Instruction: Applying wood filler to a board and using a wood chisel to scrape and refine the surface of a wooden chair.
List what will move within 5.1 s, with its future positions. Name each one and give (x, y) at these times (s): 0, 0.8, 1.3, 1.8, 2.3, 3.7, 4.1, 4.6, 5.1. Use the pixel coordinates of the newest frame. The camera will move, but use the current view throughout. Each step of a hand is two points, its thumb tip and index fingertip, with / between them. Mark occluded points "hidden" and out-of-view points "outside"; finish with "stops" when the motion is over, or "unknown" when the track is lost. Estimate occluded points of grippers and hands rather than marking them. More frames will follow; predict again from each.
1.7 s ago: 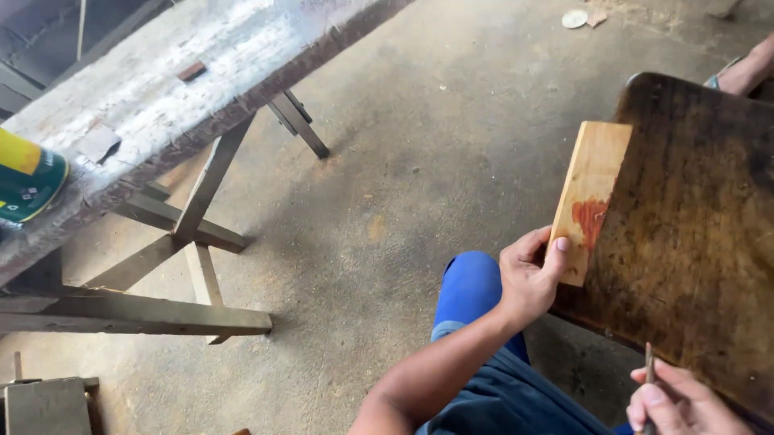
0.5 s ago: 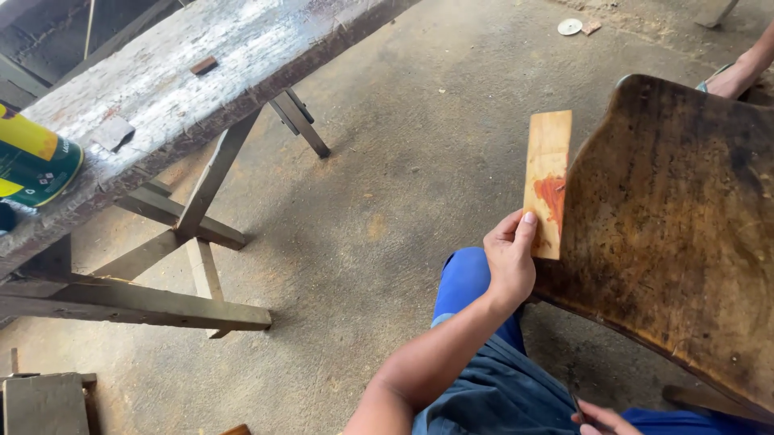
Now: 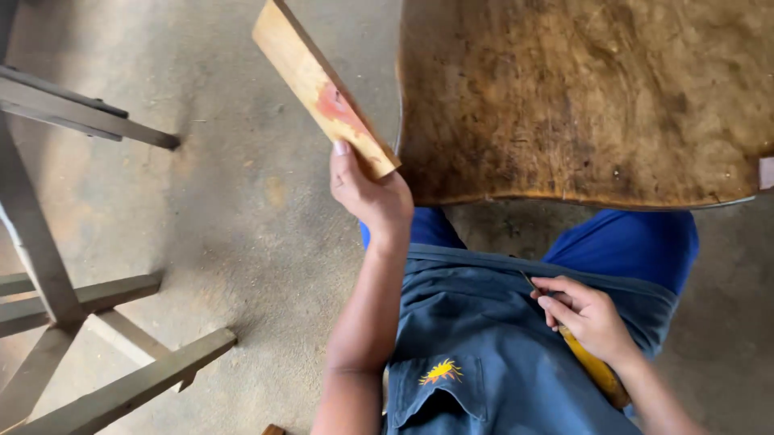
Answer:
small wooden board with red filler: (324, 89) (420, 130) (450, 180) (433, 174) (339, 192) (358, 201) (354, 203) (347, 202) (366, 177)
wood chisel with yellow handle: (578, 344) (551, 255) (538, 250) (523, 244) (504, 170) (493, 223) (511, 225) (604, 213) (551, 188)
left hand: (340, 151)/(357, 151) (409, 193)/(420, 199) (423, 227)/(442, 215) (411, 228)/(424, 213) (343, 226)/(355, 231) (357, 232)/(370, 226) (354, 234)/(365, 225) (347, 235)/(358, 240) (368, 231)/(380, 238)
right hand: (543, 304)/(534, 284) (553, 266)/(551, 252) (490, 250)/(479, 243) (477, 231)/(456, 230) (458, 170)/(434, 163) (431, 181)/(421, 157) (439, 185)/(430, 168) (568, 159)/(557, 128) (571, 207)/(560, 187)

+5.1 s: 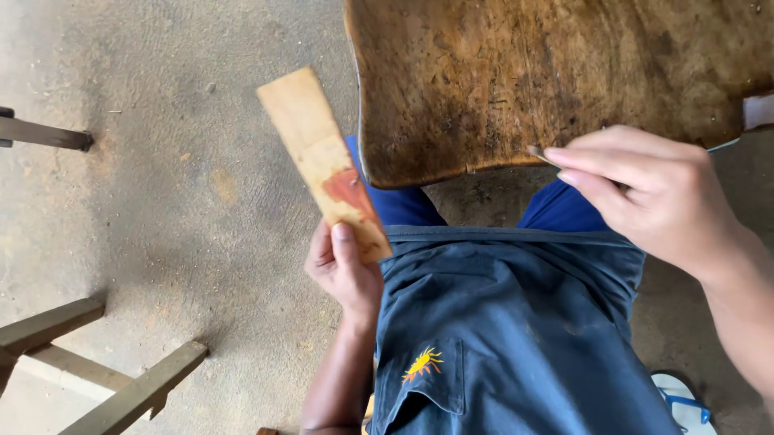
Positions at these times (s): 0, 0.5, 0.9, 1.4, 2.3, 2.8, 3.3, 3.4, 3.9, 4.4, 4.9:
small wooden board with red filler: (324, 164) (323, 192) (312, 192) (335, 187) (380, 177) (342, 192) (335, 192) (335, 193) (338, 194) (335, 194) (342, 193)
wood chisel with yellow handle: (541, 155) (588, 122) (573, 130) (559, 232) (393, 214) (577, 158) (578, 149) (571, 147) (567, 239) (556, 169) (468, 148)
left hand: (336, 228)/(351, 233) (329, 239)/(342, 231) (319, 241)/(331, 229) (341, 246)/(342, 230) (376, 247)/(374, 226) (344, 249)/(356, 239) (340, 250)/(353, 240) (340, 250)/(351, 240) (343, 251)/(352, 239) (339, 248)/(351, 240) (345, 249)/(356, 238)
right hand: (565, 174)/(552, 153) (496, 135)/(472, 139) (506, 134)/(477, 140) (473, 169)/(458, 146) (422, 237)/(402, 217) (503, 160)/(477, 153) (503, 151)/(481, 151) (503, 152)/(482, 147) (479, 178)/(465, 155) (490, 168)/(467, 159) (499, 165)/(477, 148)

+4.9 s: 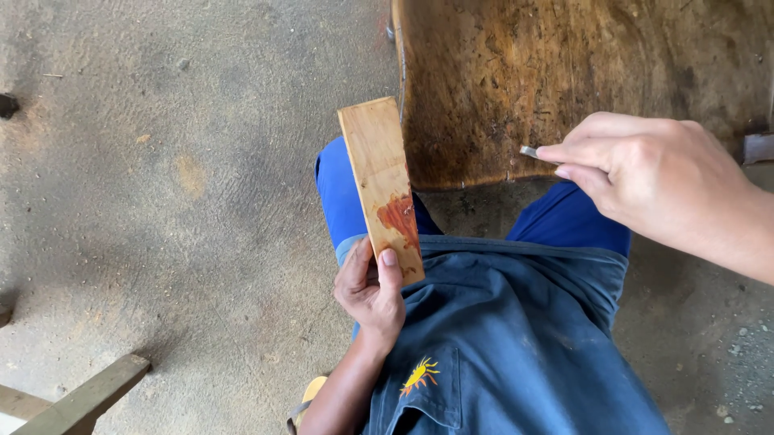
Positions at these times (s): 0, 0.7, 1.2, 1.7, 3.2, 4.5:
small wooden board with red filler: (382, 190) (386, 190) (386, 186) (383, 185) (316, 154) (538, 169)
wood chisel with yellow handle: (530, 152) (635, 263) (521, 171) (623, 264) (578, 310) (580, 210)
left hand: (386, 251)/(391, 240) (386, 248)/(393, 241) (386, 245)/(393, 240) (385, 246)/(392, 236) (330, 229)/(338, 218) (525, 248)/(511, 223)
right hand: (564, 173)/(540, 154) (550, 196)/(533, 163) (557, 189)/(530, 175) (532, 192)/(520, 164) (539, 265)/(530, 247) (605, 230)/(594, 215)

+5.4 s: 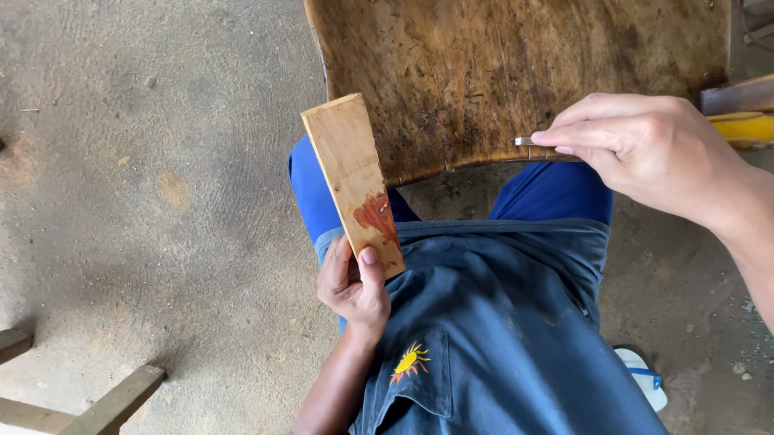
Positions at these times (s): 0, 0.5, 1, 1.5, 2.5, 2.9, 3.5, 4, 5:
small wooden board with red filler: (356, 186) (353, 186) (389, 183) (430, 172) (395, 179) (391, 183) (400, 182) (394, 181) (440, 178)
wood chisel with yellow handle: (659, 133) (647, 225) (641, 254) (456, 205) (646, 159) (626, 237) (646, 252) (638, 229) (471, 219)
left hand: (365, 249)/(369, 238) (363, 250)/(368, 240) (387, 247)/(388, 230) (421, 241)/(417, 221) (394, 245)/(392, 228) (392, 247)/(391, 230) (397, 248)/(397, 230) (395, 247)/(395, 230) (427, 248)/(424, 230)
right hand: (569, 137)/(537, 139) (557, 155)/(537, 122) (540, 185)/(524, 158) (486, 233)/(464, 206) (564, 151)/(539, 149) (539, 163)/(526, 137) (554, 182)/(541, 158) (560, 168)/(545, 139) (498, 249)/(481, 226)

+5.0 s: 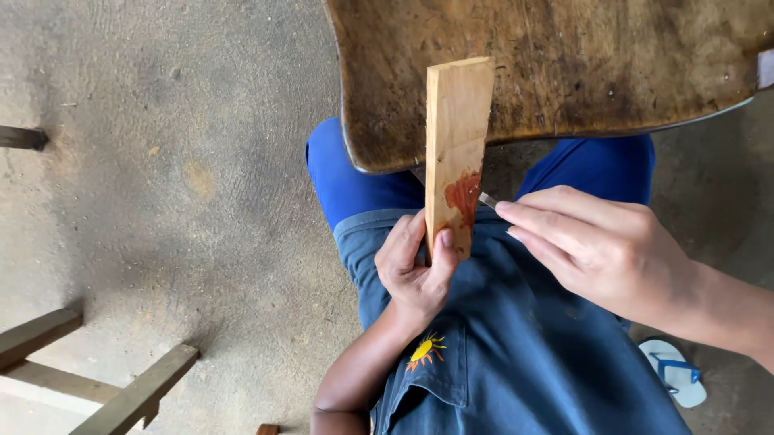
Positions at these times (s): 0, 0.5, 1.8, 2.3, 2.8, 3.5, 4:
small wooden board with red filler: (457, 158) (443, 166) (534, 144) (541, 156) (543, 150) (501, 181) (495, 177)
wood chisel with yellow handle: (489, 201) (579, 144) (582, 182) (582, 196) (585, 189) (656, 93) (761, 119)
left hand: (443, 232)/(440, 213) (440, 236)/(436, 216) (513, 221)/(505, 195) (515, 217)/(523, 201) (516, 216)/(516, 206) (484, 240)/(487, 231) (476, 238)/(478, 225)
right hand: (517, 232)/(498, 207) (609, 177)/(592, 147) (611, 210)/(598, 188) (600, 215)/(597, 201) (619, 197)/(605, 187) (690, 102)/(665, 92) (676, 94)/(650, 87)

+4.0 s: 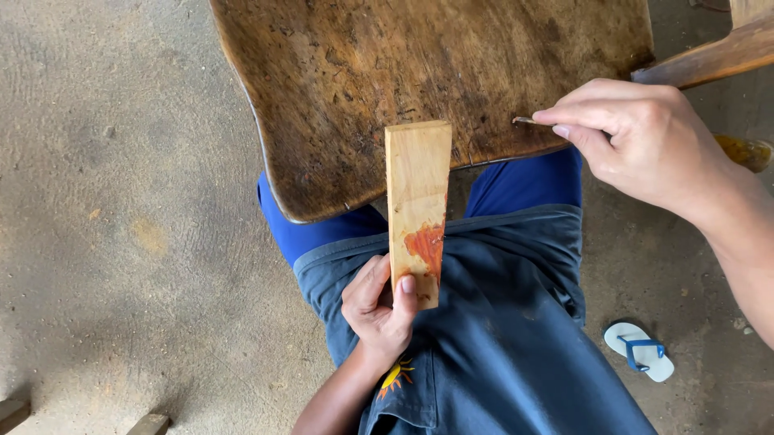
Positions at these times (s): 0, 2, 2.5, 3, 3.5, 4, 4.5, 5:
small wooden board with red filler: (417, 213) (384, 224) (364, 246) (367, 247) (366, 244) (381, 211) (431, 194) (473, 207)
wood chisel with yellow handle: (629, 137) (430, 30) (523, 93) (521, 97) (521, 98) (445, 137) (468, 232) (499, 245)
left hand: (407, 275)/(411, 258) (388, 288)/(393, 272) (374, 306)/(378, 291) (374, 308)/(378, 293) (375, 306)/(378, 291) (388, 275)/(392, 266) (427, 267)/(419, 243) (453, 263)/(466, 252)
right hand: (560, 120)/(538, 115) (479, 24)/(446, 31) (538, 53)/(519, 99) (549, 64)/(522, 109) (536, 65)/(522, 107) (515, 108)/(464, 121) (507, 251)/(481, 237) (525, 266)/(515, 248)

